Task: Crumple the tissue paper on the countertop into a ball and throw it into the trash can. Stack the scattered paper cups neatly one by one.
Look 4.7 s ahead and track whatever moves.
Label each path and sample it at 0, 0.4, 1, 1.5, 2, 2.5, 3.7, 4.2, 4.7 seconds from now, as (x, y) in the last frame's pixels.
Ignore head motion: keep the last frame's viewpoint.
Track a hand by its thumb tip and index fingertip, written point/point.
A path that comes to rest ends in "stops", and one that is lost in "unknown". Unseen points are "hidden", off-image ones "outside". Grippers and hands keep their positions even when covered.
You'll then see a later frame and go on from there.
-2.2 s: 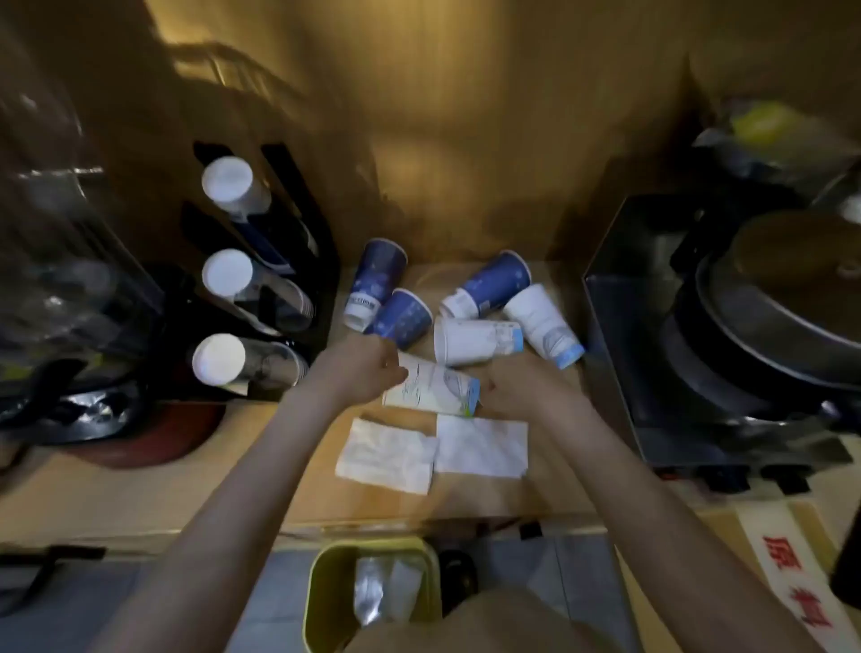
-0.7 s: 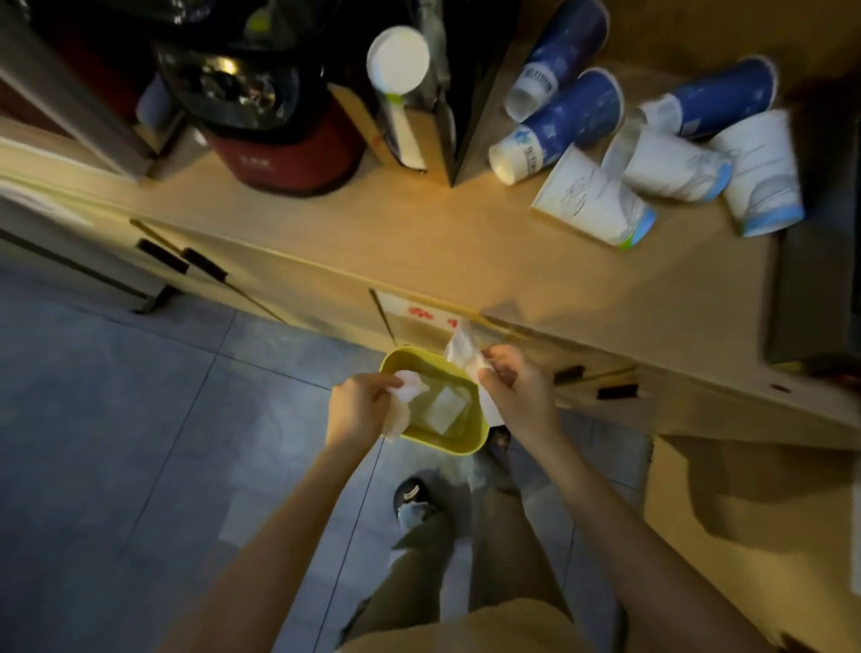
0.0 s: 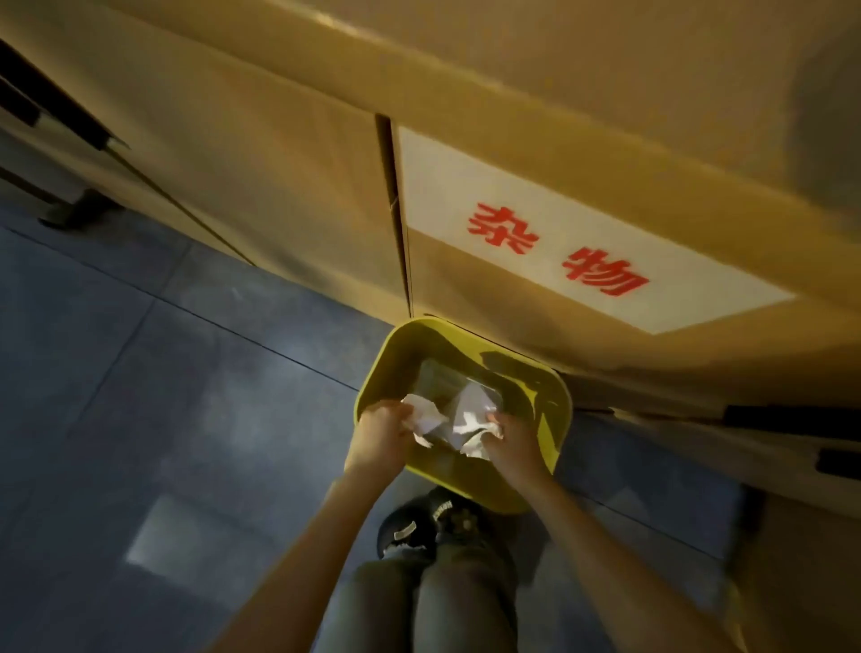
white tissue paper: (422, 416) (437, 415) (453, 414) (453, 414) (453, 414) (453, 414) hidden hidden hidden

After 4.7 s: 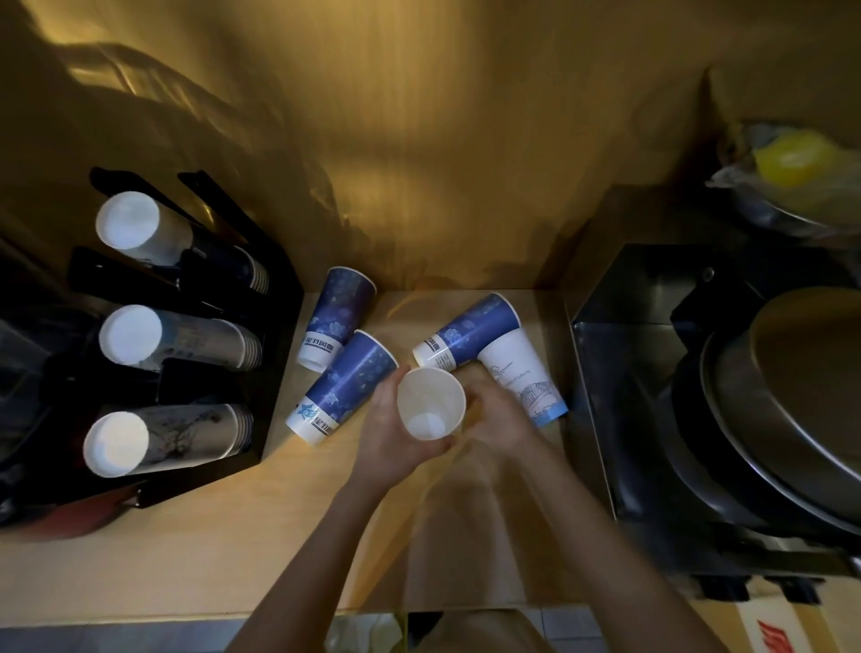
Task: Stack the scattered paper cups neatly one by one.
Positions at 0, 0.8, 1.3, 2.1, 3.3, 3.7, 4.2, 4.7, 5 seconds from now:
white paper cup with light blue base: hidden hidden (432, 429) hidden (521, 407) stops
white paper cup with light blue base: (523, 377) (511, 327) (433, 383) (501, 384) (550, 389) stops
dark blue snowflake paper cup: (343, 386) (343, 386) (343, 386) (343, 386) (364, 368) (360, 376) (351, 350) (314, 272) (369, 291)
dark blue snowflake paper cup: (468, 331) (468, 331) (468, 331) (468, 331) (474, 333) (470, 335) (439, 302) (398, 360) (406, 375)
left hand: (455, 440)/(407, 365) (456, 437)/(403, 373) (461, 434)/(403, 372) (518, 428)/(483, 351) (384, 369)/(349, 316) (365, 388)/(331, 336) (362, 372)/(320, 331) (340, 302)/(257, 238) (402, 336)/(330, 265)
right hand: (446, 421)/(447, 407) (492, 341)/(533, 307) (413, 435)/(461, 353) (480, 412)/(517, 345) (440, 339)/(464, 355) (451, 323)/(478, 350) (418, 314)/(442, 309) (384, 399)/(416, 353) (386, 401)/(415, 352)

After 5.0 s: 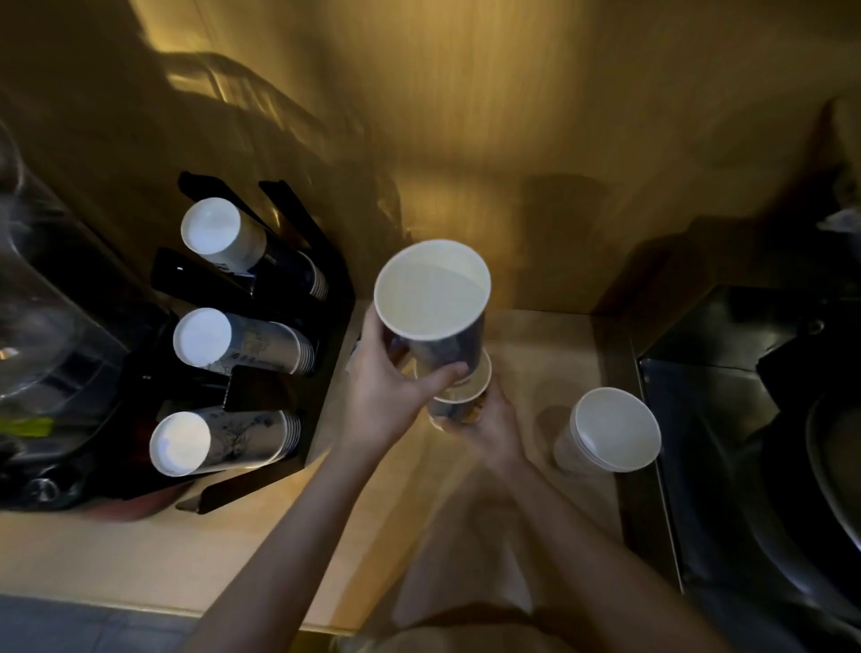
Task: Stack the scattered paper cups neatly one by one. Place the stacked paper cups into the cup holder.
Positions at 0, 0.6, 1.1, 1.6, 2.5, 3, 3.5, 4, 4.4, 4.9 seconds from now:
dark blue snowflake paper cup: (436, 312) (454, 365) (449, 354) (450, 358) (468, 361) hidden hidden hidden hidden hidden
dark blue snowflake paper cup: (459, 399) (460, 408) (450, 393) (454, 396) (455, 394) (450, 387) (453, 391) (426, 308) (297, 301) (171, 249)
dark blue snowflake paper cup: (390, 324) (390, 324) (396, 312) (395, 333) (428, 316) (450, 356) (452, 353) (390, 326) (356, 399) (249, 378)
left hand: (475, 368)/(403, 286) (475, 391)/(429, 323) (405, 321)/(395, 313) (397, 370)/(367, 348) (456, 377)/(419, 326) (464, 398)/(421, 313) (476, 383)/(428, 316) (320, 311)/(383, 343) (290, 405)/(327, 369) (198, 390)/(142, 289)
right hand: (437, 423)/(469, 374) (435, 419)/(470, 375) (434, 403)/(469, 359) (434, 405)/(468, 362) (433, 409)/(465, 365) (432, 409)/(464, 365) (436, 407)/(462, 363) (425, 352)/(429, 269) (386, 297)/(381, 229) (161, 383)/(224, 262)

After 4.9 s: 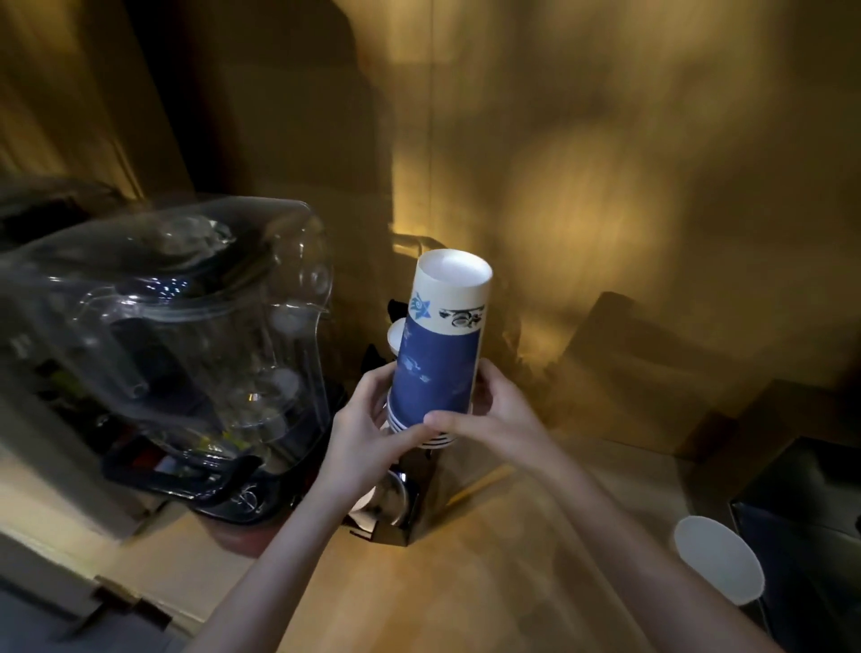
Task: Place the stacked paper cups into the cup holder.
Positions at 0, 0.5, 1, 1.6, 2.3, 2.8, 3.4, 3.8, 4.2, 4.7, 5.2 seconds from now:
white paper cup with light blue base: (673, 578) (673, 578) (673, 578) (673, 578) (673, 578) (673, 578) (686, 598) (642, 528) (499, 444) (386, 442) (333, 473)
white paper cup with light blue base: (718, 559) (718, 559) (718, 559) (718, 559) hidden hidden (719, 562) (660, 503) (531, 519) hidden hidden
dark blue snowflake paper cup: (440, 346) (416, 273) (412, 306) (405, 334) (409, 341) stops
left hand: (442, 429)/(410, 366) (423, 296)/(388, 223) (427, 305)/(401, 255) (422, 344)/(394, 300) (437, 333)/(408, 294) (642, 463)/(634, 416) (690, 561)/(684, 573) (612, 475)/(657, 553) (528, 489)/(513, 477) (376, 527)/(371, 425) (319, 510)/(312, 433)
right hand: (423, 420)/(447, 358) (404, 335)/(437, 281) (395, 352)/(422, 302) (415, 333)/(418, 312) (445, 338)/(449, 314) (654, 465)/(665, 436) (740, 583)/(744, 580) (695, 517)/(688, 494) (595, 477)/(563, 480) (355, 500)/(390, 437) (315, 513)/(368, 443)

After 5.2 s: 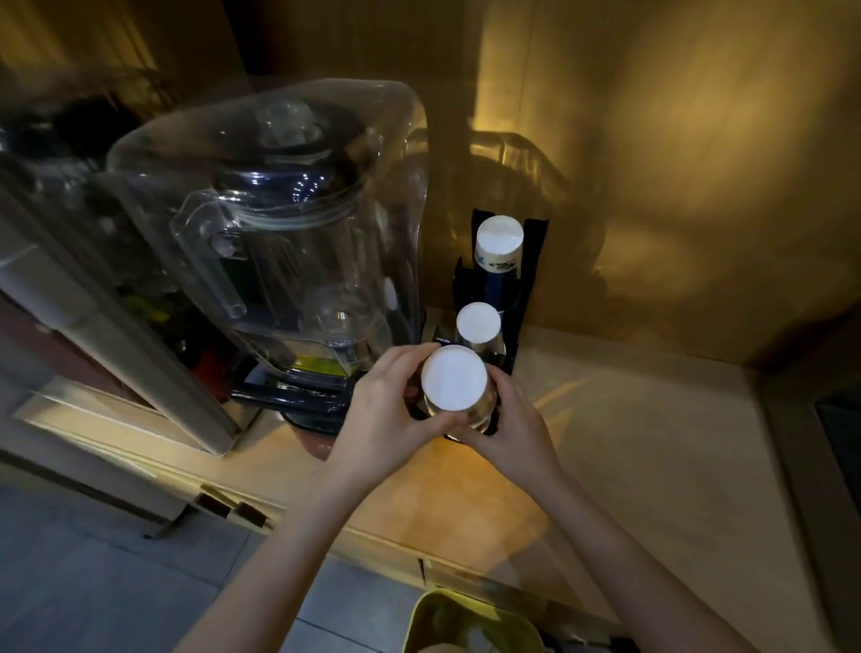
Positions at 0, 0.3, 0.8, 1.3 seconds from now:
white paper cup with light blue base: (455, 385) (457, 388) (461, 396) (475, 402)
left hand: (463, 418)/(442, 345) (463, 416)/(443, 354) (475, 416)/(453, 374) (499, 382)/(469, 344)
right hand: (443, 422)/(479, 356) (460, 415)/(476, 366) (475, 398)/(474, 381) (513, 352)/(503, 354)

